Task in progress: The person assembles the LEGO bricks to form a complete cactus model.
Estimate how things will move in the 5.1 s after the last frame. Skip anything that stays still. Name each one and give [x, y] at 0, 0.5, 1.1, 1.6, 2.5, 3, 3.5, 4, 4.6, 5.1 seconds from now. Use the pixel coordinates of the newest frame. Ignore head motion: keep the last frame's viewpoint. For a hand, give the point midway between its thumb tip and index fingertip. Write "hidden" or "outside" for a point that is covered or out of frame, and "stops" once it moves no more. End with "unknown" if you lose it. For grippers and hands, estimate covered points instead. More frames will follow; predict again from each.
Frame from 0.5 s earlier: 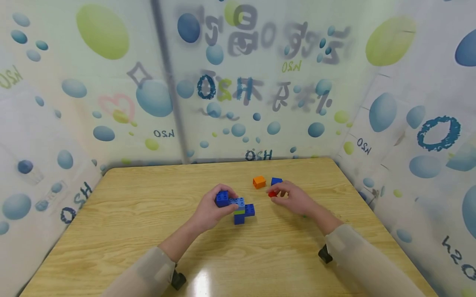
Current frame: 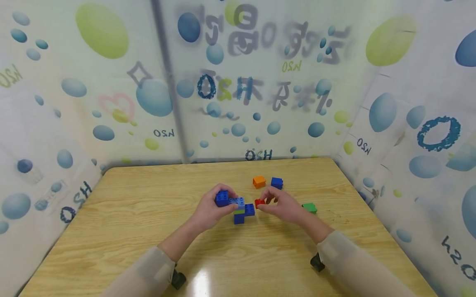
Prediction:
right hand: [256, 204] [248, 205] [248, 208] [247, 208] [247, 207] [260, 195] [288, 195] [300, 204] [303, 211] [299, 207]

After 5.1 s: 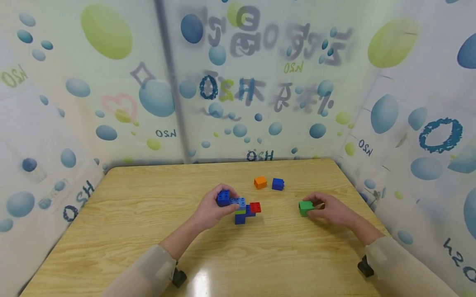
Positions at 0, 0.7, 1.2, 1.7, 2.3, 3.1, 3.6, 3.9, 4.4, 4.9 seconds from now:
green LEGO brick: [306, 208] [287, 201] [272, 200] [265, 202] [261, 202] stops
right hand: [301, 208] [281, 200] [268, 199] [260, 200] [254, 197] [254, 196] [258, 192] [267, 189] [280, 182] [280, 179]

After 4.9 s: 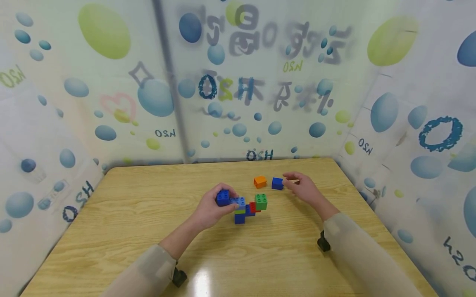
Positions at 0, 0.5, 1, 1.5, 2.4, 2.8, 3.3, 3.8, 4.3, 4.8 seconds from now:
dark blue LEGO brick: [277, 183] [278, 184] [278, 184] [279, 182] [264, 177] [255, 181] [245, 190] [241, 195] stops
left hand: [233, 200] [233, 200] [233, 200] [233, 200] [231, 194] [224, 193] stops
right hand: [279, 178] [276, 181] [275, 182] [277, 182] [261, 176] [250, 180] [239, 187] [235, 195] stops

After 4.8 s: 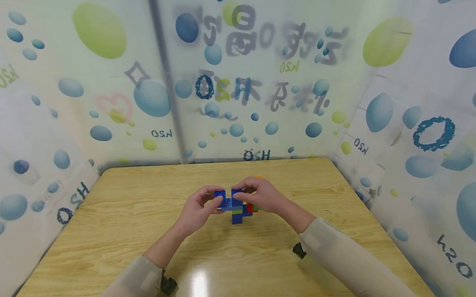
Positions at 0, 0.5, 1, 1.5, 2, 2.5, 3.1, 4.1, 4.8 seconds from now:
right hand: [229, 193] [229, 193] [230, 193] [230, 193] [229, 193] [229, 193] [240, 188] [274, 184] [262, 180]

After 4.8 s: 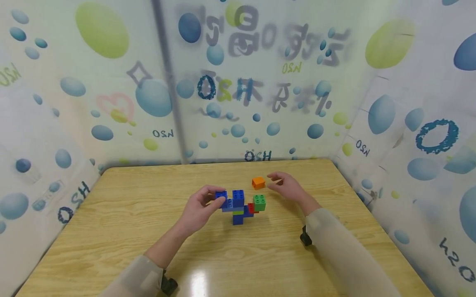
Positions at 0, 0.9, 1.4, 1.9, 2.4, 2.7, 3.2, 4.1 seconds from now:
orange LEGO brick: [258, 182] [265, 185] [273, 183] [272, 177] [256, 181] [248, 185] [238, 189] [238, 190]
right hand: [263, 180] [262, 186] [268, 183] [266, 178] [250, 179] [242, 184] [233, 186] [231, 186]

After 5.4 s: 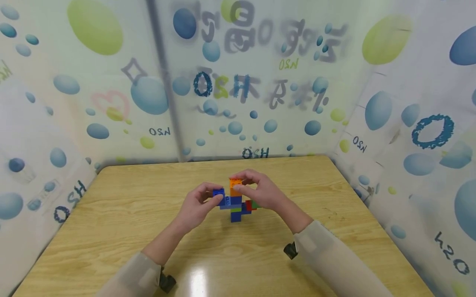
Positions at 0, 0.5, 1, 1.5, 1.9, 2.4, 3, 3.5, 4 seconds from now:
blue and lime LEGO cactus body: [235, 208] [235, 208] [235, 208] [235, 207] [235, 207] [236, 204] [235, 198] stops
green LEGO brick: [255, 205] [255, 205] [255, 205] [256, 199] [257, 199] [257, 195] [255, 190] stops
dark blue LEGO brick: [236, 200] [236, 200] [236, 200] [236, 200] [236, 199] [237, 194] [235, 183] stops
orange LEGO brick: [235, 186] [235, 187] [236, 187] [236, 187] [235, 187] [237, 180] [235, 171] [235, 169] [234, 175]
right hand: [229, 183] [228, 184] [232, 181] [254, 192] [255, 200] [252, 198] [251, 193] stops

